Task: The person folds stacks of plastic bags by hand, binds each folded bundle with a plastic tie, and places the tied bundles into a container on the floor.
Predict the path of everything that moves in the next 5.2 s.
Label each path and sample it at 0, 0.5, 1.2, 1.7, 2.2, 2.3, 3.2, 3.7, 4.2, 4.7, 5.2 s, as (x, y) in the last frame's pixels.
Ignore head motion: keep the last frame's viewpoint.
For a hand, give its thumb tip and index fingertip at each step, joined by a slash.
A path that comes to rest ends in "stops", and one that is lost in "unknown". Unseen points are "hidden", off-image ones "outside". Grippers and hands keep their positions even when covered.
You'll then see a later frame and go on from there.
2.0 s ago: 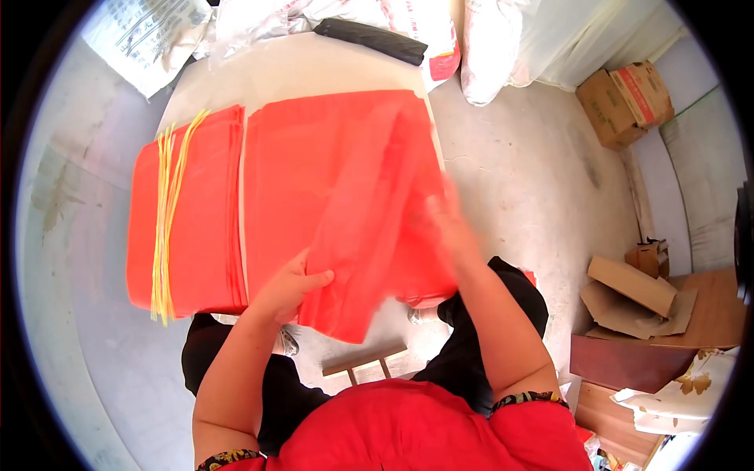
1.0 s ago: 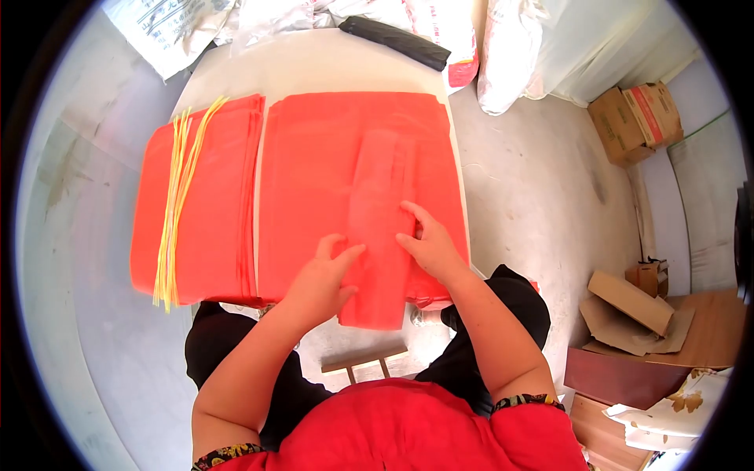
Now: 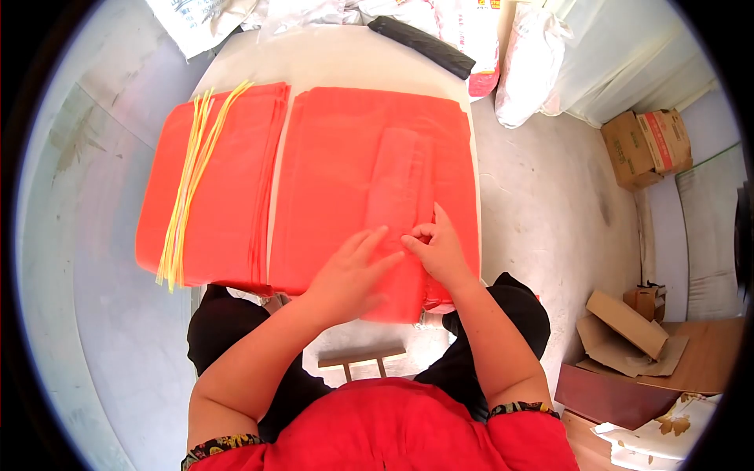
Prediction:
folded bundle of red plastic bags: (398, 221) (394, 223) (391, 229) (399, 229) (400, 227) (396, 231) (383, 240) (383, 233) stops
yellow plastic tie: hidden hidden hidden hidden (197, 189) (236, 186) (332, 216) (328, 222) (341, 226) (428, 232) (425, 209)
white plastic tie: hidden hidden hidden (187, 193) (196, 183) (210, 196) (221, 198) stops
left hand: (382, 296)/(398, 255) (381, 301)/(399, 264) (211, 240)/(184, 232) (204, 236)/(187, 232) (185, 223)/(202, 218) (202, 221)/(232, 216) (369, 261)/(359, 228) (358, 257)/(347, 214) (324, 223)/(326, 220) (326, 216)/(327, 211) (345, 227)/(351, 220)
right hand: (404, 238)/(411, 236) (398, 239)/(429, 190) (401, 240)/(429, 187) (406, 239)/(437, 190) (409, 233)/(416, 205) (409, 231)/(405, 215) (401, 253)/(397, 249) (430, 238)/(420, 233) (434, 243)/(426, 239) (456, 213)/(437, 220) (415, 212)/(414, 196)

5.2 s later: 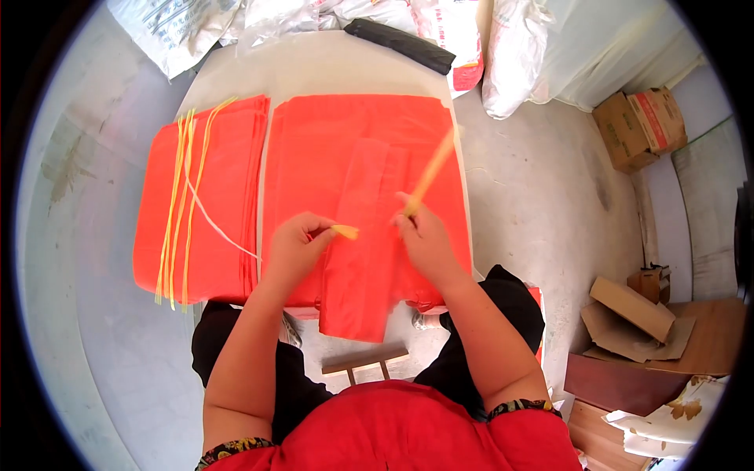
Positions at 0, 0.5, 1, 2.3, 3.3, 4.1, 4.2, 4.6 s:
yellow plastic tie: (408, 212) (350, 226) (355, 238) (350, 231) (365, 227) (357, 227) (355, 228) (355, 215)
left hand: (329, 236)/(334, 229) (344, 233)/(349, 225) (346, 234)/(348, 229) (338, 231)/(318, 237) (350, 237)/(359, 223) (350, 229)/(345, 232) (348, 229)/(344, 231) (350, 236)/(347, 233)
right hand: (397, 216)/(396, 199) (364, 241)/(358, 231) (368, 238)/(366, 234) (367, 228)/(360, 238) (358, 230)/(352, 230) (361, 234)/(357, 223) stops

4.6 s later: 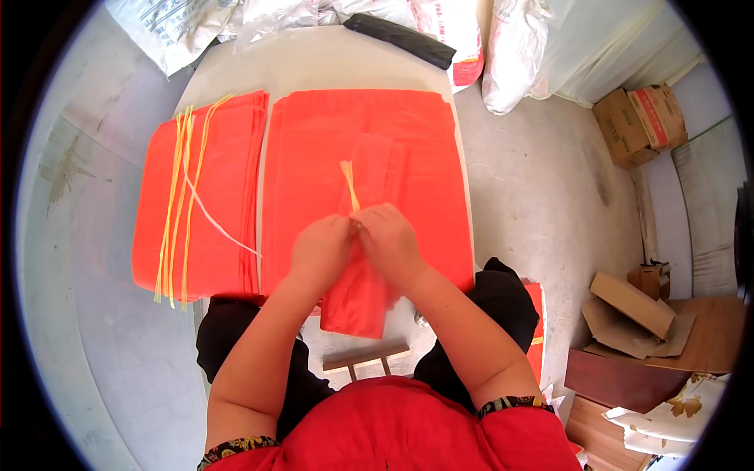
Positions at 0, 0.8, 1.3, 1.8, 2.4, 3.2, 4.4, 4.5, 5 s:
folded bundle of red plastic bags: (358, 244) (358, 244) (358, 244) (362, 236) (349, 246) (379, 239) (516, 339) (516, 338) (510, 338)
yellow plastic tie: (356, 210) (355, 225) (355, 227) (360, 229) (342, 226) (374, 224) (511, 336) (512, 334) (506, 339)
left hand: (351, 231)/(347, 228) (346, 221)/(345, 229) (337, 216)/(332, 221) (335, 232)/(326, 215) (345, 247)/(356, 240) (332, 241)/(315, 203) (321, 254)/(324, 211) stops
right hand: (363, 227)/(355, 216) (359, 231)/(355, 224) (368, 238)/(367, 235) (392, 244)/(400, 206) (364, 239)/(366, 192) (396, 285)/(395, 239) (513, 373)/(516, 353) (518, 371)/(521, 353) (508, 367)/(521, 349)

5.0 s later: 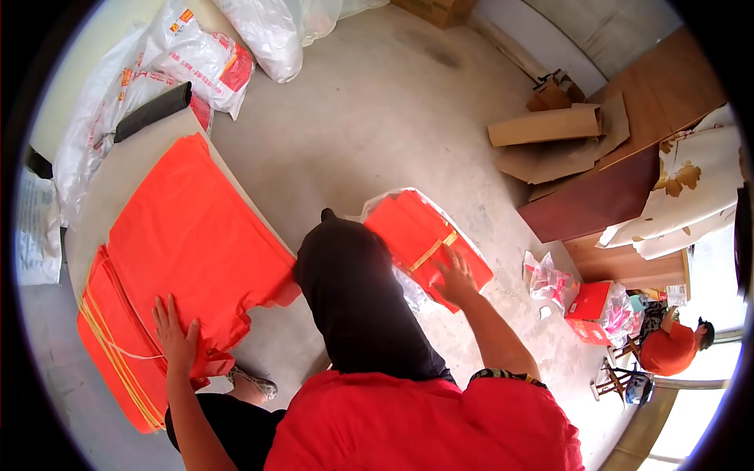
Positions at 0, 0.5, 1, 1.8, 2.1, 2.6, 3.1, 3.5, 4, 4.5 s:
flat stack of red plastic bags: (188, 243) (188, 243) (188, 243) (188, 243) (187, 256) (187, 257) (184, 257) (182, 260) (186, 259) (188, 252)
left hand: (192, 324)/(170, 295) (196, 325)/(169, 297) (188, 327)/(164, 302) (185, 329)/(163, 304) (202, 342)/(191, 319) (197, 330)/(188, 316) (194, 318)/(182, 307) (194, 318)/(184, 314) (142, 312)/(147, 307) (144, 341)/(145, 335)
right hand: (435, 285)/(432, 260) (430, 256)/(435, 234) (241, 299)/(211, 287) (233, 326)/(215, 326) (205, 313)/(211, 315) (192, 295)/(202, 303) (187, 303)/(194, 304) (182, 311)/(187, 309) (189, 297)/(192, 300) (195, 275)/(193, 276)

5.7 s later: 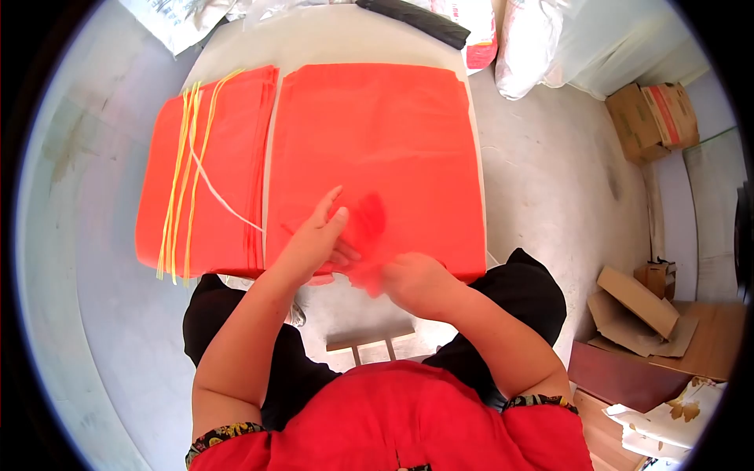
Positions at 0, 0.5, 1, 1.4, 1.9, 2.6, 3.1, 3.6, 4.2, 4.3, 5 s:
left hand: (346, 206)/(340, 194) (357, 212)/(355, 192) (369, 234)/(374, 226) (360, 258)/(371, 240) (374, 260)/(373, 250) (368, 247)/(375, 243) (366, 262)/(373, 254) (367, 270)/(376, 263) (368, 273)/(380, 266) (364, 273)/(378, 265) (369, 274)/(386, 269)
right hand: (394, 291)/(395, 290) (396, 291)/(395, 288) (399, 273)/(401, 272) (397, 259)/(397, 256) (433, 218)/(428, 209) (482, 212)/(485, 192) (478, 300)/(458, 282) (439, 232)/(422, 223) (409, 238)/(401, 233) (404, 233)/(399, 228) (398, 231)/(402, 218)

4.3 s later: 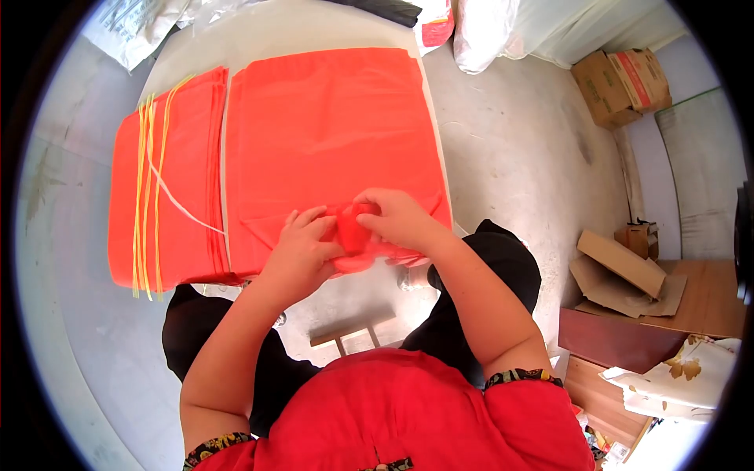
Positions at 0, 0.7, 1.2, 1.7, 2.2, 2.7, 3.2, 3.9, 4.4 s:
right hand: (362, 218)/(358, 213) (356, 216)/(359, 202) (362, 221)/(356, 205) (353, 223)/(350, 212) (353, 212)/(348, 204) (362, 207)/(354, 207) (365, 210)/(355, 212) (347, 213)/(347, 211) (346, 207)/(344, 202)

